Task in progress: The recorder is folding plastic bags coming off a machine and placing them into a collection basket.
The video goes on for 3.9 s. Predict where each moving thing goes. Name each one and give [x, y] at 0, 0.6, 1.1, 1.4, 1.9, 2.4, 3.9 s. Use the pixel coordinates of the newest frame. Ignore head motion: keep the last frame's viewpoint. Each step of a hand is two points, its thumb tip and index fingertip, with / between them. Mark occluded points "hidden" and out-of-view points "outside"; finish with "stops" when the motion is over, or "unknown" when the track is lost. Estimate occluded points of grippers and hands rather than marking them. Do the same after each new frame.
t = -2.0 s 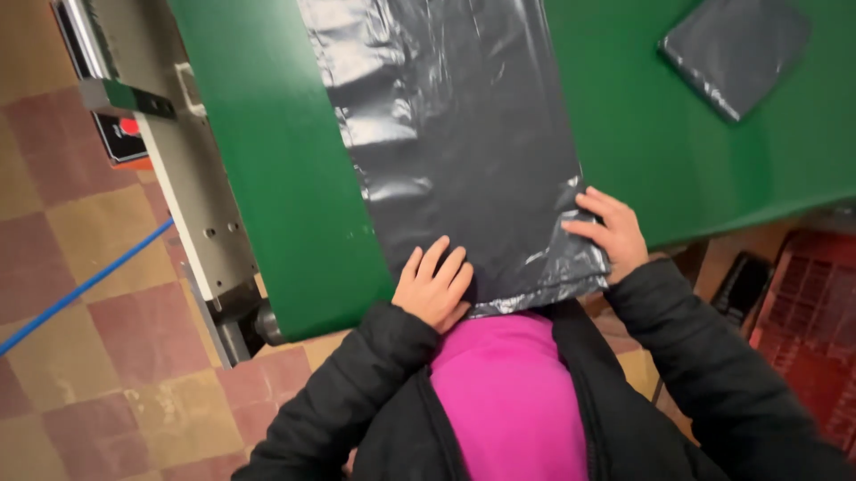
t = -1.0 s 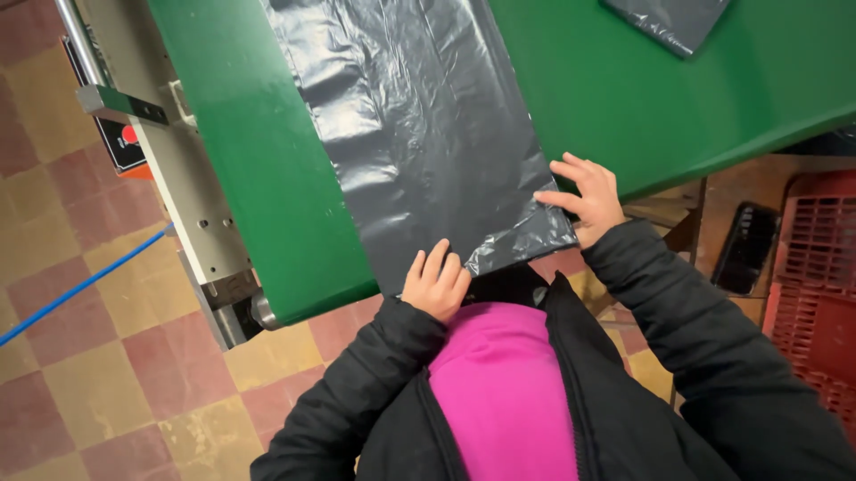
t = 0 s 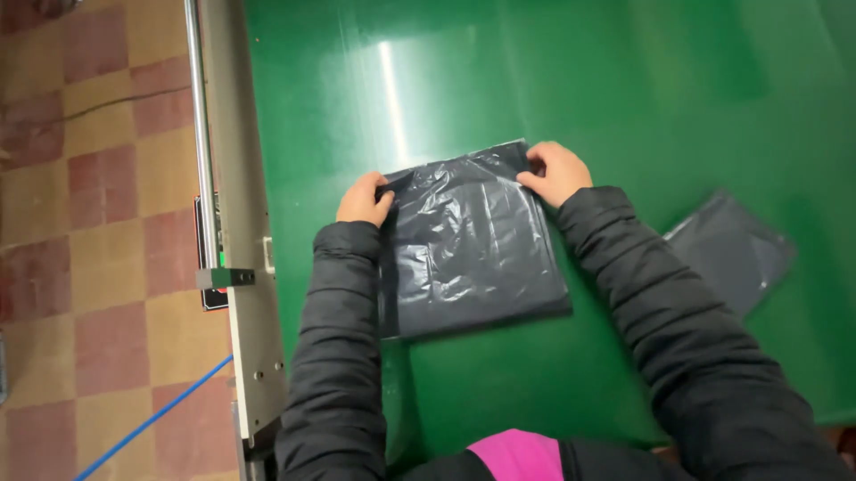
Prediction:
dark gray plastic bag: [468, 243] [461, 278] [468, 312] [529, 379] [612, 471] outside [572, 408]
folded dark gray plastic bag: [730, 251] [730, 251] [718, 263] [729, 347] outside outside hidden
left hand: [390, 191]/[382, 182] [346, 262]/[406, 248] [425, 358]/[421, 332] [442, 410]/[446, 403] [503, 437]/[509, 440] outside [489, 439]/[513, 423]
right hand: [518, 175]/[525, 160] [526, 274]/[513, 263] [732, 300]/[794, 307] [741, 375]/[776, 392] outside outside [584, 449]/[562, 420]

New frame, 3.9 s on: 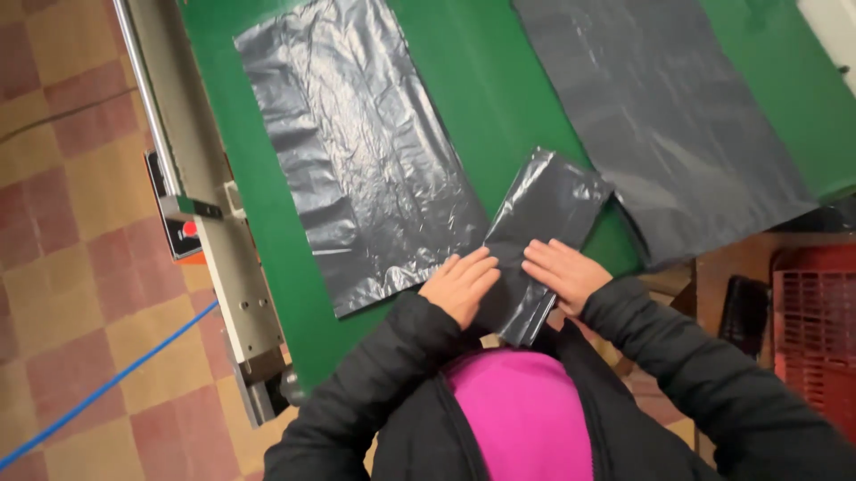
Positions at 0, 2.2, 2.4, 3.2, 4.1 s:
dark gray plastic bag: [361, 154] [361, 154] [361, 154] [364, 149] [360, 136]
left hand: [470, 291]/[488, 266] [222, 243]/[175, 236] [236, 226]/[187, 206] [425, 280]/[398, 238] [436, 244]/[432, 236]

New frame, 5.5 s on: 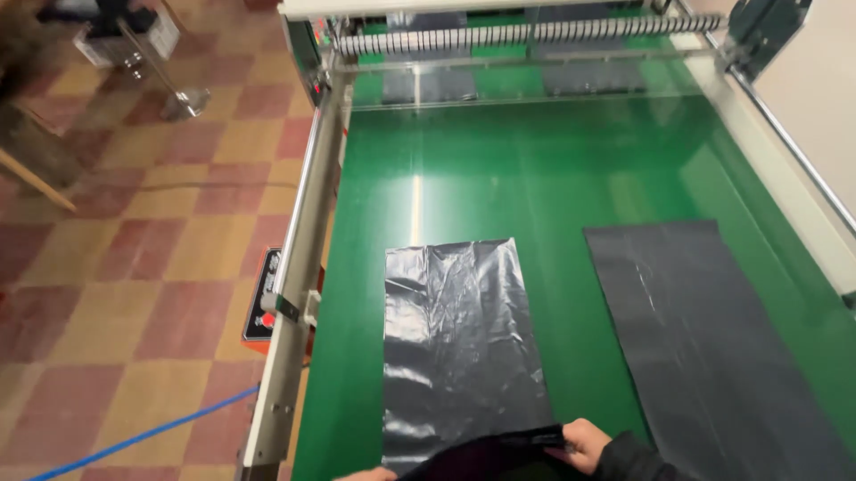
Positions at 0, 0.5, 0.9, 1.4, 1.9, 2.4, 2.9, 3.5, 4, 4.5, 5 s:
dark gray plastic bag: [461, 354] [468, 339] [467, 334] [474, 316] [463, 331] [469, 349] [466, 374] [474, 383] [492, 395] [506, 397] [492, 388]
dark gray plastic bag: [702, 350] [702, 350] [702, 350] [702, 350] [702, 350] [702, 350] [702, 350] [702, 350] [702, 350] [702, 350] [691, 367]
left hand: [379, 480]/[379, 474] [392, 298]/[393, 299] [395, 302]/[386, 302] [471, 322]/[459, 308] [546, 385]/[548, 359] [391, 333]/[449, 328] [401, 356]/[397, 340] [437, 418]/[419, 362] [447, 440]/[447, 438] [481, 369]/[464, 369] outside
right hand: [552, 446]/[538, 436] [522, 308]/[520, 308] [540, 358]/[544, 349] [526, 281]/[529, 256] [512, 292]/[516, 272] [528, 354]/[523, 346] [528, 409]/[520, 391] [505, 387]/[530, 344] [460, 466]/[453, 435] [538, 429]/[521, 421] outside

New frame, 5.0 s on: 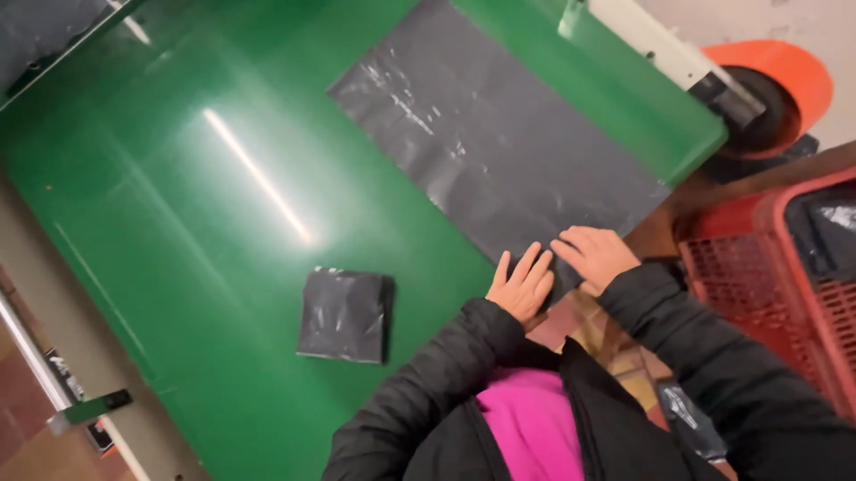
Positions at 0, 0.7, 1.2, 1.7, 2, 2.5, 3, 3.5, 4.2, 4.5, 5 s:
dark gray plastic bag: [344, 315] [344, 315] [344, 315] [344, 315] [344, 315] [344, 315] [344, 315] [344, 315] [358, 319] [426, 344] [821, 264]
dark gray plastic bag: [498, 150] [466, 187] [469, 186] [477, 202] [477, 196] [504, 212] [527, 187] [432, 245] [359, 300] [416, 323] [831, 262]
left hand: [541, 315]/[545, 267] [370, 158]/[371, 165] [411, 159]/[388, 154] [368, 237]/[406, 212] [458, 249]/[429, 225] [477, 202]/[481, 219] [489, 167]/[469, 168] [391, 270]/[375, 261] [358, 295]/[336, 283] [410, 315]/[399, 294] [632, 346]/[646, 330]
right hand: [587, 271]/[561, 234] [484, 82]/[481, 69] [458, 99]/[456, 78] [538, 177]/[523, 170] [537, 190]/[523, 181] [522, 262]/[504, 258] [545, 201]/[531, 191] [455, 241]/[441, 195] [379, 304]/[380, 276] [439, 328]/[445, 276] outside

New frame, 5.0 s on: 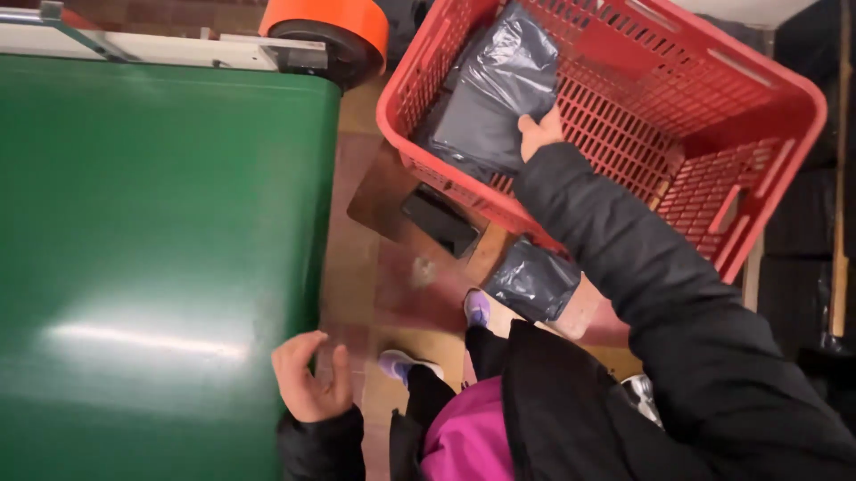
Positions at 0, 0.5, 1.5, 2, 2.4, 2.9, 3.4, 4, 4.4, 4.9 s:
dark gray plastic bag: [535, 279] [535, 279] [541, 290] [535, 293] [336, 348] [186, 411] [167, 454] outside outside outside
dark gray plastic bag: [479, 130] [459, 142] [459, 142] hidden hidden hidden hidden hidden hidden hidden
dark gray plastic bag: [481, 123] [460, 119] [460, 119] [460, 119] [460, 119] hidden hidden hidden hidden hidden
left hand: [337, 345]/[314, 337] [347, 350]/[327, 339] [516, 289]/[497, 271] [497, 300]/[488, 284] [290, 397]/[274, 386] [223, 442]/[171, 446] outside outside outside outside
right hand: [522, 113]/[532, 91] [501, 133]/[503, 146] [644, 154]/[635, 136] [562, 301]/[567, 293] [360, 321]/[355, 305] [195, 351]/[203, 363] [162, 416]/[127, 372] [141, 452]/[71, 448] [165, 441]/[147, 438] outside

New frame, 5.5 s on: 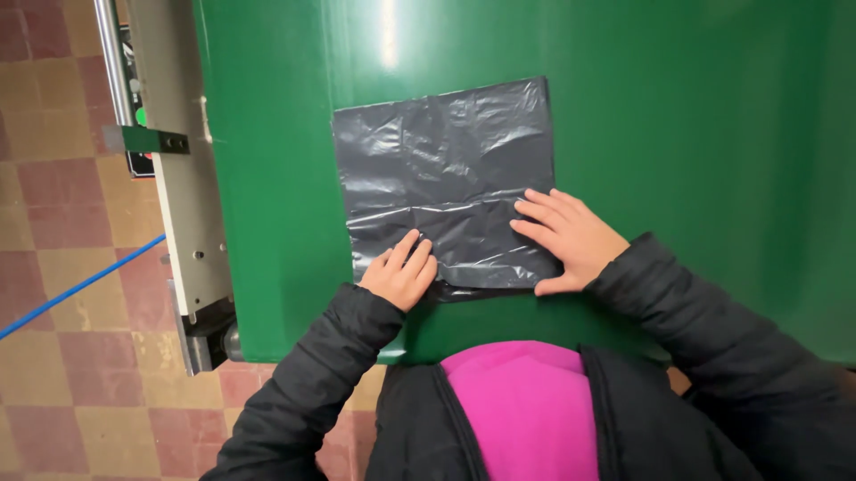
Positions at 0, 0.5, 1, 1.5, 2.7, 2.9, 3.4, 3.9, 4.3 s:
dark gray plastic bag: [448, 190] [456, 205] [474, 193] [448, 176] [445, 188] [445, 191] [449, 226] [451, 248] [457, 245]
left hand: [424, 279]/[432, 252] [408, 136]/[409, 126] [417, 121]/[402, 115] [490, 233]/[490, 201] [492, 240]/[494, 210] [550, 229]/[561, 207] [350, 186]/[424, 183] [371, 231]/[367, 207] [445, 248]/[434, 207]
right hand: [536, 287]/[516, 220] [543, 170]/[532, 164] [549, 243]/[539, 226] [505, 270]/[507, 235] [518, 112]/[519, 42] [523, 119]/[532, 75] [539, 231]/[523, 220] [547, 277]/[529, 267] [479, 266]/[501, 255]

